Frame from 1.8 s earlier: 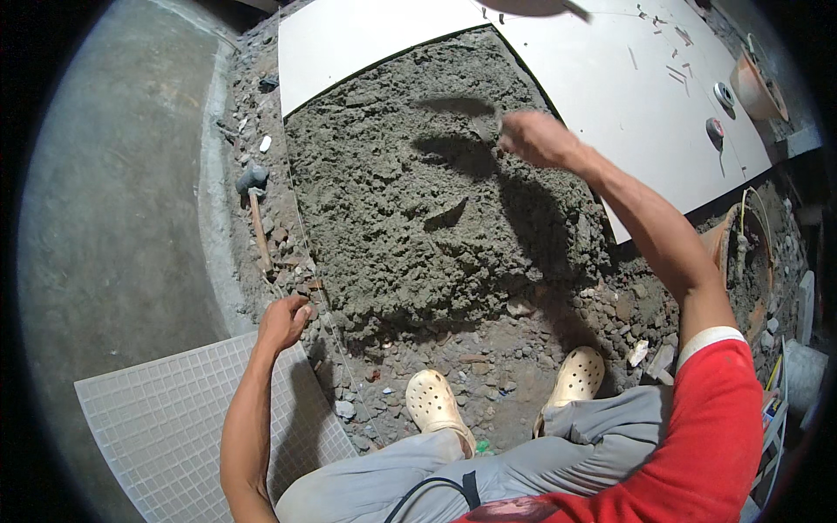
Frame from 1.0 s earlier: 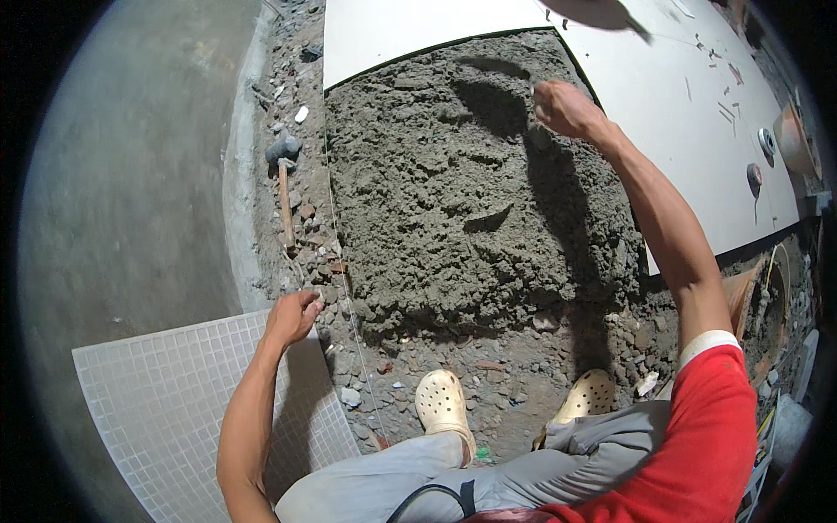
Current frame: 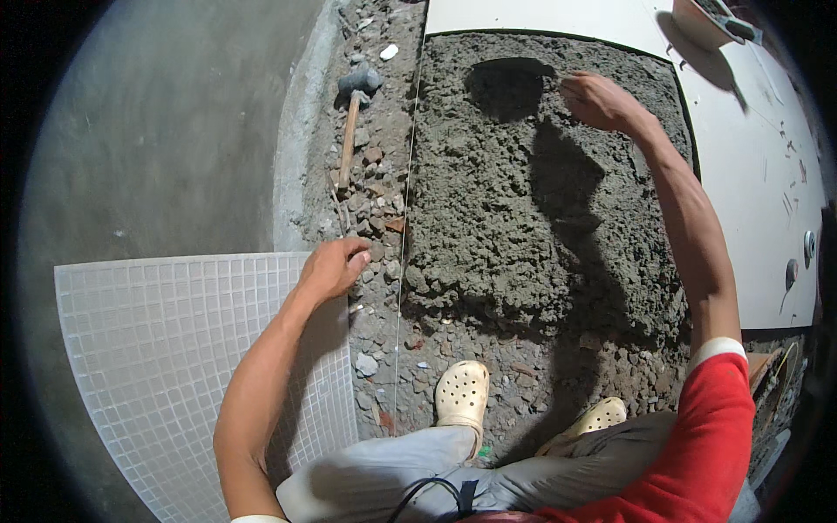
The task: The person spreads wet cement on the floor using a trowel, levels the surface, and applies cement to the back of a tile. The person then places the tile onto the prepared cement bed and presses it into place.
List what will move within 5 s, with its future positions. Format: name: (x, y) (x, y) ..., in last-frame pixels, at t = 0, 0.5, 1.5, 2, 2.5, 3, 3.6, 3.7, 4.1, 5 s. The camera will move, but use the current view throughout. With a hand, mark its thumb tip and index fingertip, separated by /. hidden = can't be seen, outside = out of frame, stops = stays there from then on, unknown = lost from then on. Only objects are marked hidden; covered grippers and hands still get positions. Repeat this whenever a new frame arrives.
pointed trowel with wooden handle: (534, 69) (499, 50) (496, 38) (490, 96) (530, 95) (501, 120) (585, 69) (576, 79) (633, 224) (632, 218)
left hand: (366, 256)/(365, 247) (367, 256)/(367, 247) (380, 248)/(379, 239) (366, 256)/(365, 249) (385, 248)/(383, 238) (391, 255)/(389, 244) (384, 263)/(380, 250) (386, 264)/(383, 250) (390, 253)/(385, 238) (370, 269)/(365, 256)
right hand: (564, 92)/(572, 92) (532, 71)/(536, 70) (526, 65)/(534, 66) (530, 111)/(536, 107) (568, 126)/(576, 123) (537, 148)/(542, 140) (605, 98)/(613, 96) (600, 108)/(607, 104) (667, 245)/(670, 237) (667, 228)/(669, 220)

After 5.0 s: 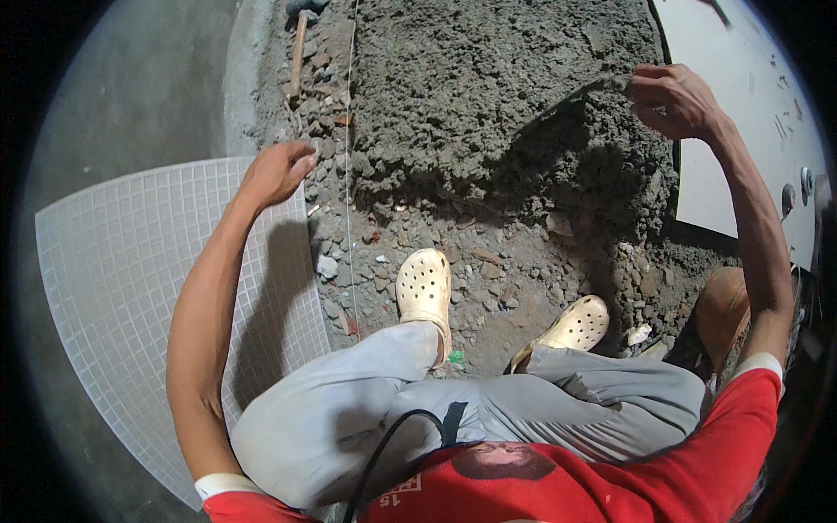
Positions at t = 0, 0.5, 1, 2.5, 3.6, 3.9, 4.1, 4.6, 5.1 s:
pointed trowel with wooden handle: (591, 89) (394, 72) (452, 83) (550, 125) (543, 157) (580, 189) (560, 195) (553, 201) (543, 18)
left hand: (314, 159)/(312, 151) (310, 166)/(310, 156) (301, 175)/(300, 165) (329, 141)/(331, 129) (360, 119)/(360, 110) (350, 126)/(350, 116) (354, 120)/(354, 111) (340, 127)/(343, 118) (350, 124)/(352, 115)
right hand: (633, 101)/(634, 92) (437, 71)/(449, 61) (487, 79)/(494, 68) (587, 169)/(581, 182) (559, 189)/(540, 203) (579, 220)/(561, 228) (563, 232)/(545, 243) (561, 234)/(543, 248) (579, 52)/(588, 48)

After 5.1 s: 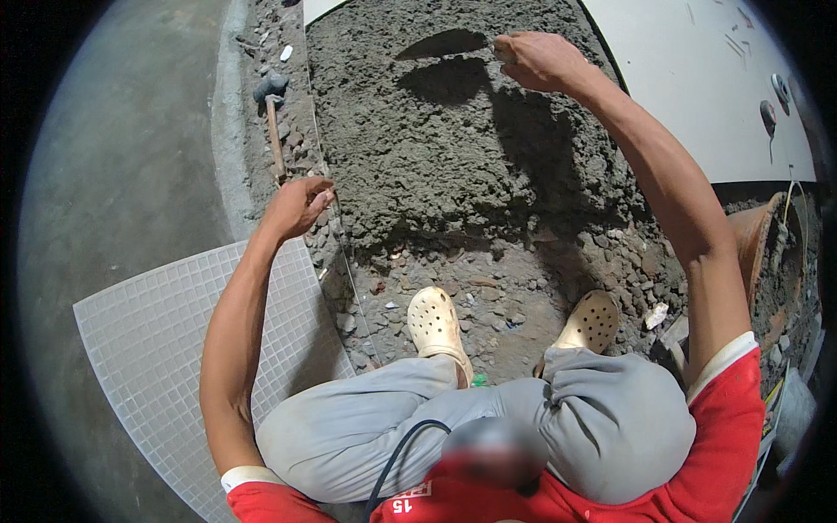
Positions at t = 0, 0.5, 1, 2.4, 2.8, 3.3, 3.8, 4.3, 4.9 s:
pointed trowel with wooden handle: (464, 42) (470, 45) (406, 46) (528, 108) (585, 133) (613, 204) (642, 240) (645, 178) (596, 195)
left hand: (329, 194)/(330, 185) (324, 196)/(326, 185) (316, 213)/(317, 203) (331, 195)/(332, 185) (340, 186)/(342, 173) (339, 181)/(340, 169) (343, 178)/(346, 167) (345, 178)/(347, 167) (337, 180)/(337, 170)
right hand: (507, 61)/(515, 54) (520, 64)/(517, 54) (452, 47)/(455, 39) (574, 119)/(575, 108) (637, 160)/(633, 148) (636, 262)/(642, 258) (650, 283)/(645, 298) (670, 222)/(667, 242) (611, 259)/(622, 241)

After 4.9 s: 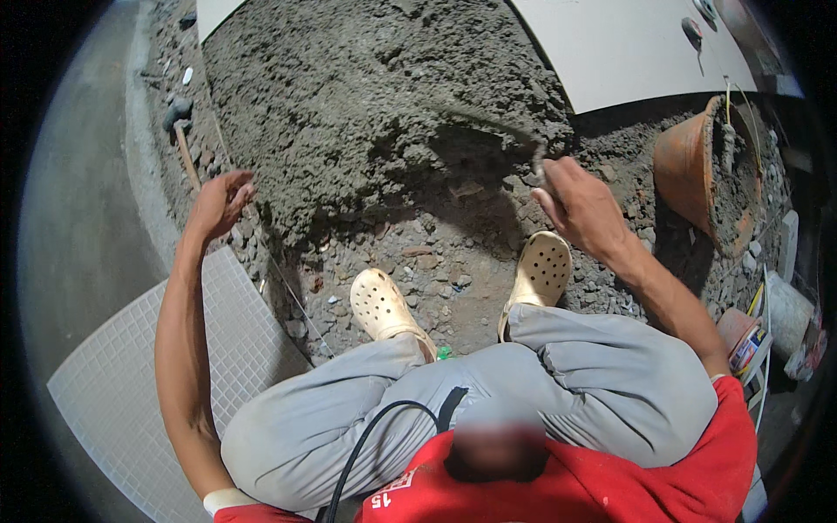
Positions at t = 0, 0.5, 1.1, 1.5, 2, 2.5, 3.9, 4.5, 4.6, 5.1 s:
pointed trowel with wooden handle: (513, 133) (470, 143) (327, 184) (321, 198) (359, 224) (523, 177) (450, 19) (572, 74) (566, 100) (722, 243)
left hand: (249, 186)/(248, 177) (248, 190)/(247, 179) (245, 194)/(244, 181) (233, 200)/(234, 188) (236, 202)/(235, 190) (241, 210)/(243, 200) (249, 204)/(249, 191) (243, 191)/(244, 178) (244, 185)/(245, 173) (251, 163)/(251, 154)
right hand: (544, 195)/(552, 174) (467, 224)/(480, 207) (371, 245)/(370, 223) (377, 245)/(369, 225) (412, 269)/(414, 252) (565, 222)/(565, 203) (469, 46)/(485, 59) (584, 164)/(588, 134) (568, 194)/(579, 163) (705, 265)/(686, 256)

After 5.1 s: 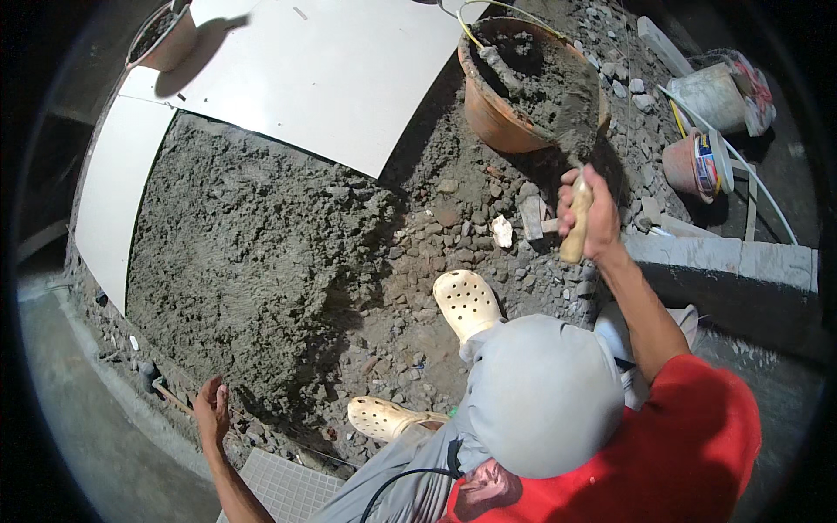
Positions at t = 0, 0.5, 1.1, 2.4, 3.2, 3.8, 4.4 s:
pointed trowel with wooden handle: (579, 137) (586, 231) hidden (457, 172) (180, 124) (184, 121) (281, 31)
left hand: (221, 385)/(217, 378) (220, 371)/(217, 362) (233, 378)/(228, 368) (308, 114)/(291, 103) (321, 114)/(298, 101) (317, 111)/(302, 99) (299, 90)/(279, 83)
right hand: (582, 172)/(561, 182) (589, 273)/(580, 277) (555, 219)/(566, 211) (494, 210)/(501, 198) (201, 114)/(219, 100) (199, 112)/(219, 101) (292, 37)/(308, 42)

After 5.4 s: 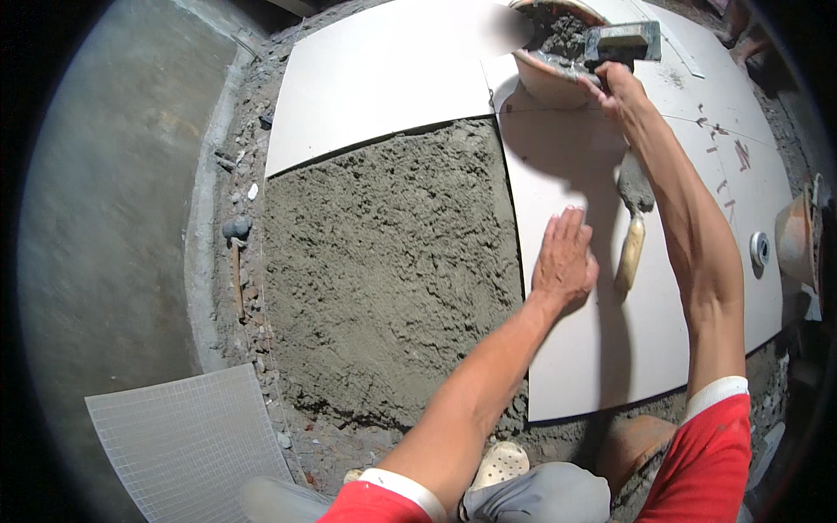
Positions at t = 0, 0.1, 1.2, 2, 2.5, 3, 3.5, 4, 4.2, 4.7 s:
pointed trowel with wooden handle: (636, 203) (636, 203) hidden (701, 206) (750, 217) (731, 200) (694, 221) (679, 251) (693, 271) (711, 284)
orange bucket of wet cement paste: (560, 52) (561, 71) (596, 203) (585, 221) (652, 220) (667, 245) stops
rectangular steel trowel: (621, 43) (633, 66) (631, 183) (475, 192) (583, 235) (601, 224) (608, 217) (606, 218) (574, 223) (484, 295)
left hand: (589, 258)/(585, 227) (584, 255)/(584, 229) (571, 238)/(545, 212) (461, 199)/(483, 184) (562, 228)/(584, 219) (567, 222)/(609, 200) (569, 216)/(611, 197) (570, 216)/(611, 197) (549, 215)/(577, 204) (483, 325)/(472, 285)
right hand: (595, 69)/(594, 69) (609, 96)/(606, 95) (631, 222)/(625, 216) (689, 235)/(676, 231) (730, 238)/(728, 235) (750, 218)/(757, 217) (710, 239)/(724, 237) (702, 263)/(703, 264) (717, 281)/(716, 293) (746, 354)/(742, 326)

